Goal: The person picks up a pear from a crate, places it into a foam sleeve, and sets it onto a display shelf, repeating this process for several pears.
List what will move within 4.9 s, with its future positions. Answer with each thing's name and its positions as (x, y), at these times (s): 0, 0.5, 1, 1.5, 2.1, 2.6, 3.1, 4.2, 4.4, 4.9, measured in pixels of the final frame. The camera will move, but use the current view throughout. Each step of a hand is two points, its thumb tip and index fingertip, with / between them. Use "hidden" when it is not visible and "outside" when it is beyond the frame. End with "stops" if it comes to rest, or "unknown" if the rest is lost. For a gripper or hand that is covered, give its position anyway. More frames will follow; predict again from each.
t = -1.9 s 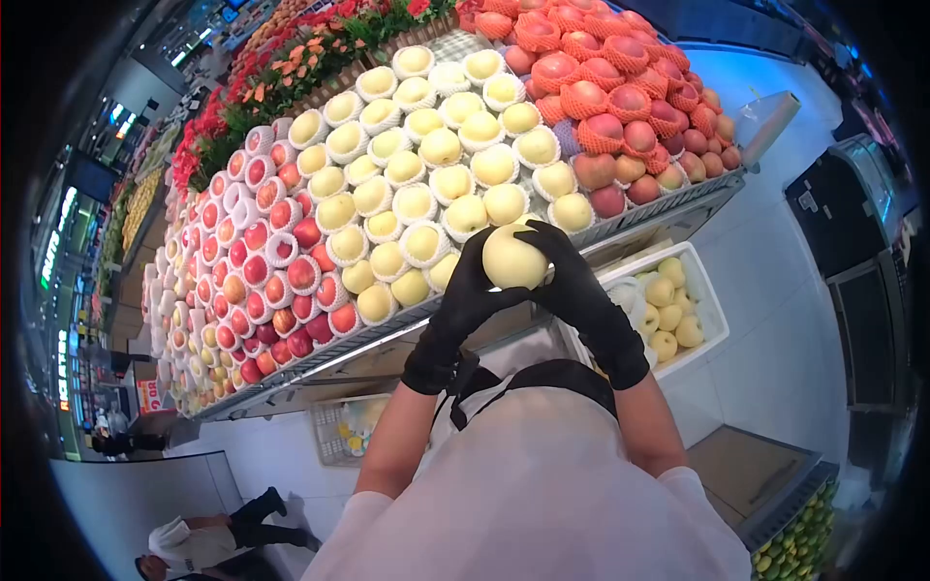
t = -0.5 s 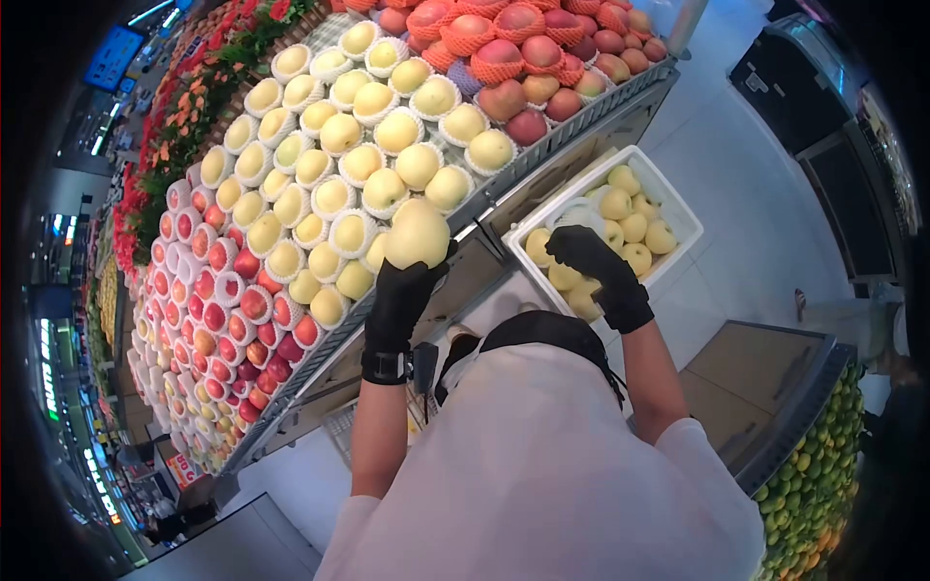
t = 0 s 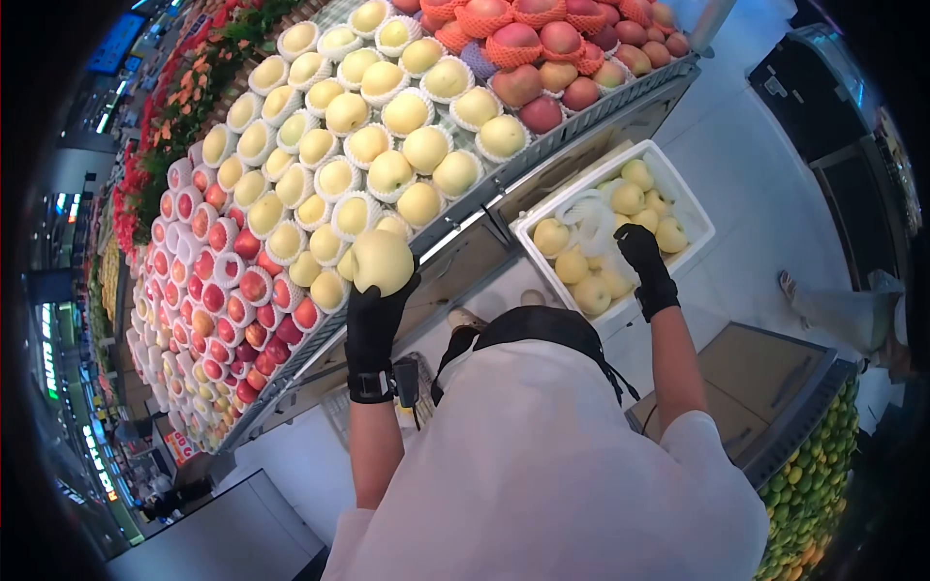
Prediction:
pale yellow pear: (381, 263) (360, 282) (345, 279) (311, 268) (279, 270) (275, 252) (266, 222) (278, 184) (279, 183) (282, 163)
white foam net sleeve: (590, 227) (589, 228) (600, 233) (535, 191) (294, 206) (223, 238) (237, 198) (223, 167) stops
left hand: (366, 287)/(382, 251) (356, 309)/(360, 269) (343, 306)/(346, 265) (300, 290)/(319, 256) (274, 284)/(282, 257) (261, 273)/(280, 237) (248, 244)/(274, 210) (289, 187)/(269, 172) (290, 184)/(263, 169) (271, 181)/(286, 171)
right hand: (612, 238)/(619, 237) (607, 227)/(613, 218) (616, 215)/(609, 212) (573, 177)/(577, 154) (369, 170)/(372, 162) (284, 209)/(279, 196) (290, 173)/(297, 161) (292, 152)/(295, 142) (291, 151)/(298, 144) (279, 184)/(285, 134)

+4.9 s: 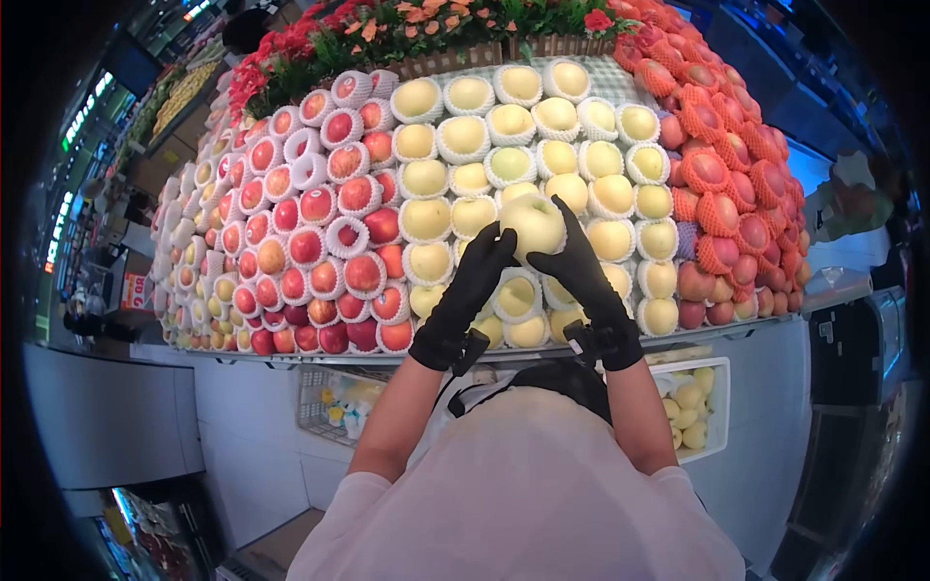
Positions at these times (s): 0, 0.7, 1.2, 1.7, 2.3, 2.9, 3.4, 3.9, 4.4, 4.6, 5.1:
pale yellow pear: (532, 228) (545, 234) (547, 232) (523, 234) (521, 241) (525, 247) (526, 241) (534, 225) (502, 233) (502, 239) (544, 234)
white foam net sleeve: (529, 205) (540, 208) (548, 206) (525, 209) (523, 217) (529, 225) (529, 218) (539, 207) (500, 229) (500, 235) (555, 231)
left hand: (511, 236)/(517, 227) (519, 251)/(516, 214) (512, 248)/(521, 206) (515, 239)/(517, 217) (523, 247)/(521, 218) (505, 237)/(519, 226) (512, 232)/(511, 219) (519, 233)/(512, 210) (532, 268)/(525, 226) (531, 265)/(526, 226) (513, 223)/(531, 214)
right hand: (528, 257)/(550, 200) (547, 254)/(565, 199) (542, 240)/(572, 200) (551, 232)/(551, 215) (557, 220)/(556, 227) (556, 232)/(555, 235) (547, 244)/(544, 228) (527, 238)/(556, 200) (573, 237)/(568, 224) (569, 248)/(563, 235) (538, 256)/(570, 216)

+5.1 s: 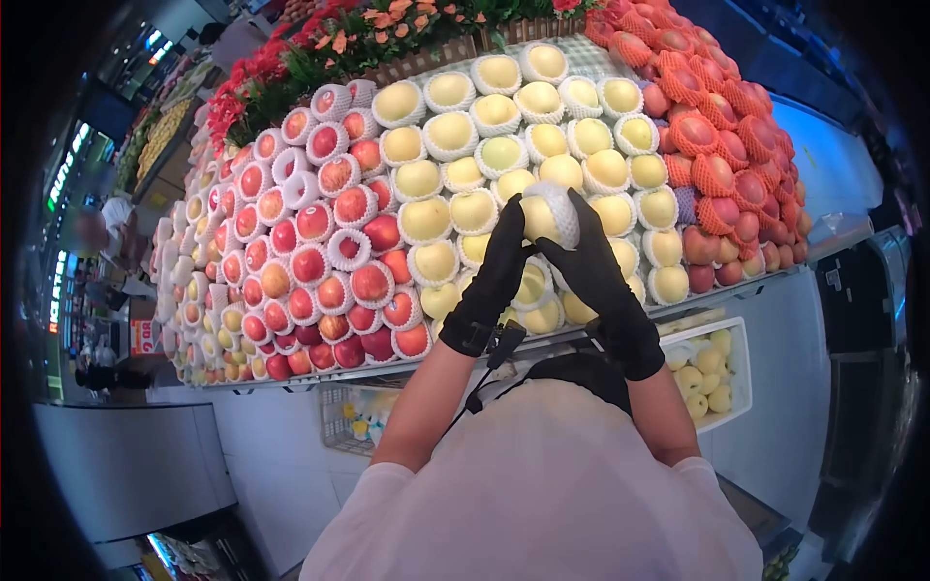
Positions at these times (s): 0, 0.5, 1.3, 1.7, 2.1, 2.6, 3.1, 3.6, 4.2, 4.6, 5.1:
pale yellow pear: (546, 216) (533, 236) (488, 265) (494, 261) (537, 242) (565, 226) (572, 197) (612, 101) (581, 46) (580, 53) (577, 54)
white foam net sleeve: (557, 212) (529, 211) (487, 241) (482, 251) (527, 238) (556, 225) (563, 199) (603, 102) (574, 46) (573, 54) (570, 55)
left hand: (514, 210)/(530, 199) (505, 238)/(505, 208) (462, 270)/(479, 245) (492, 272)/(488, 240) (495, 241)/(503, 226) (539, 213)/(559, 204) (545, 189)/(562, 192) (535, 183)/(545, 175) (497, 214)/(505, 200) (488, 220)/(497, 205) (480, 229)/(487, 214)
right hand: (544, 239)/(570, 195) (549, 240)/(558, 210) (499, 268)/(515, 237) (469, 298)/(512, 229) (511, 268)/(561, 207) (552, 248)/(576, 187) (568, 213)/(575, 156) (597, 112)/(613, 82) (571, 54)/(583, 32) (567, 63)/(580, 38) (570, 66)/(567, 39)

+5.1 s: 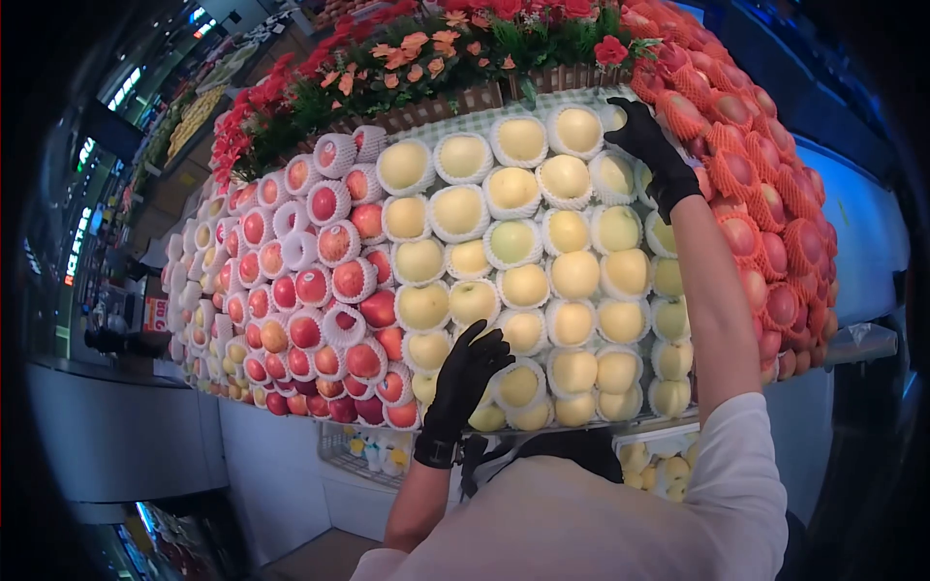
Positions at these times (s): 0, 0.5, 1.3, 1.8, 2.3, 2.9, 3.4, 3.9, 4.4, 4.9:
white foam net sleeve: (610, 119) (609, 115) (627, 129) stops
left hand: (471, 346)/(484, 323) (461, 371)/(474, 347) (414, 365)/(448, 366) (420, 355)/(421, 377) (391, 358)/(390, 382) (387, 365)/(384, 389) (427, 372)/(424, 396) (527, 414)/(508, 430) (577, 452)/(561, 463) (575, 445)/(562, 469)
right hand: (608, 135)/(609, 99) (604, 125)/(604, 102) (632, 122)/(639, 119) (634, 223)/(638, 233) (624, 359)/(626, 375) (627, 402)/(622, 414) (650, 446)/(646, 446) (670, 500)/(673, 500) (665, 528)/(672, 517) (651, 514)/(664, 505)

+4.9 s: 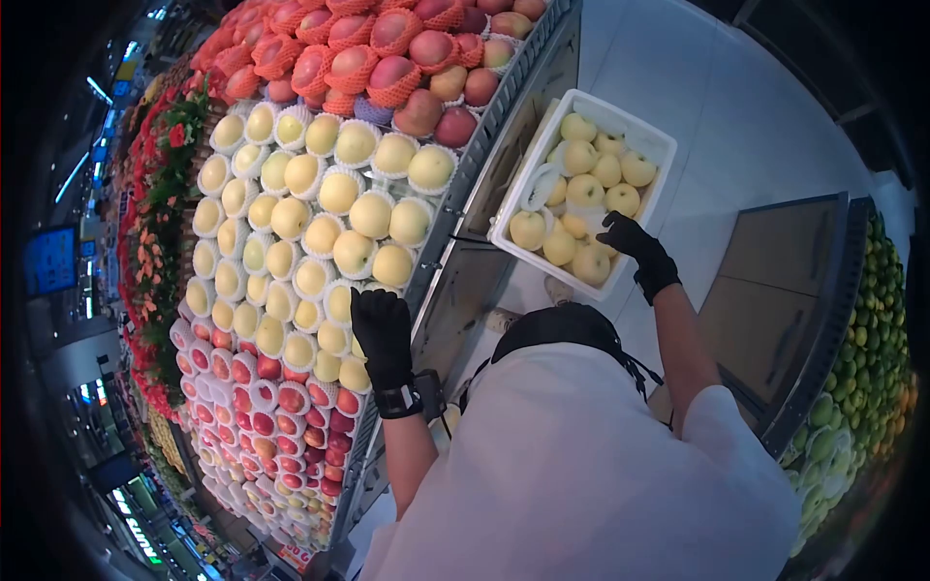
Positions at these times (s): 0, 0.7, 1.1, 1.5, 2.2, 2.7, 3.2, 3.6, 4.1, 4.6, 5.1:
pale yellow pear: (590, 264) (585, 257) (552, 220) (471, 264) (477, 255) (481, 251) (467, 249) (467, 238) (453, 248) (450, 247) (445, 267)
left hand: (354, 293)/(369, 315) (378, 295)/(393, 313) (417, 295)/(427, 288) (490, 282)/(471, 251) (504, 296)/(484, 261) (461, 272)/(464, 247) (495, 290)/(473, 254) (451, 266)/(443, 244) (450, 278)/(441, 245) (476, 286)/(424, 241) (447, 282)/(445, 248)
right hand: (597, 243)/(603, 223) (588, 277)/(580, 235) (550, 242)/(546, 204) (482, 295)/(460, 230) (482, 277)/(466, 224) (487, 252)/(470, 231) (483, 268)/(464, 219) (473, 261)/(469, 208) (477, 270)/(457, 211) (458, 284)/(455, 209) (485, 298)/(473, 232)

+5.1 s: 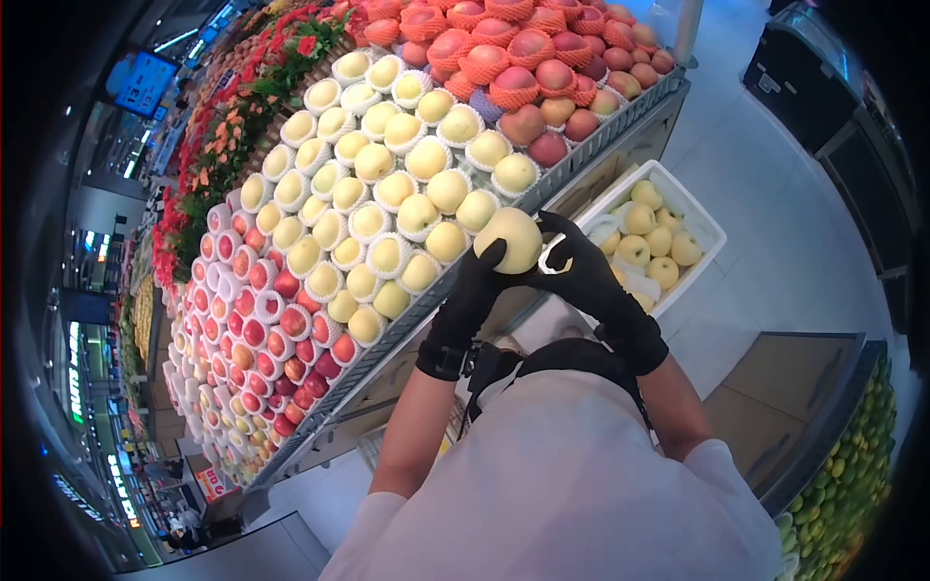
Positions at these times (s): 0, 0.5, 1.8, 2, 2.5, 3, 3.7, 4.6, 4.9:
pale yellow pear: (509, 241) (477, 248) (392, 290) (380, 277) (344, 274) (322, 280) (301, 289) (305, 277) (313, 259)
white foam net sleeve: (602, 229) (602, 229) (592, 224) (578, 219) (433, 186) (299, 248) (279, 275) (261, 278) (267, 267)
left hand: (509, 249)/(513, 228) (515, 270)/(485, 239) (379, 306)/(399, 277) (383, 296)/(384, 268) (342, 289)/(347, 266) (313, 294)/(326, 267) (299, 293)/(304, 274) (291, 283)/(303, 270) (290, 280)/(303, 266)
right hand: (531, 281)/(542, 224) (620, 286)/(623, 281) (609, 233)/(614, 222) (603, 228)/(605, 217) (479, 182)/(482, 179) (346, 251)/(352, 243) (321, 255)/(324, 248) (309, 285)/(310, 249) (325, 267)/(325, 243)

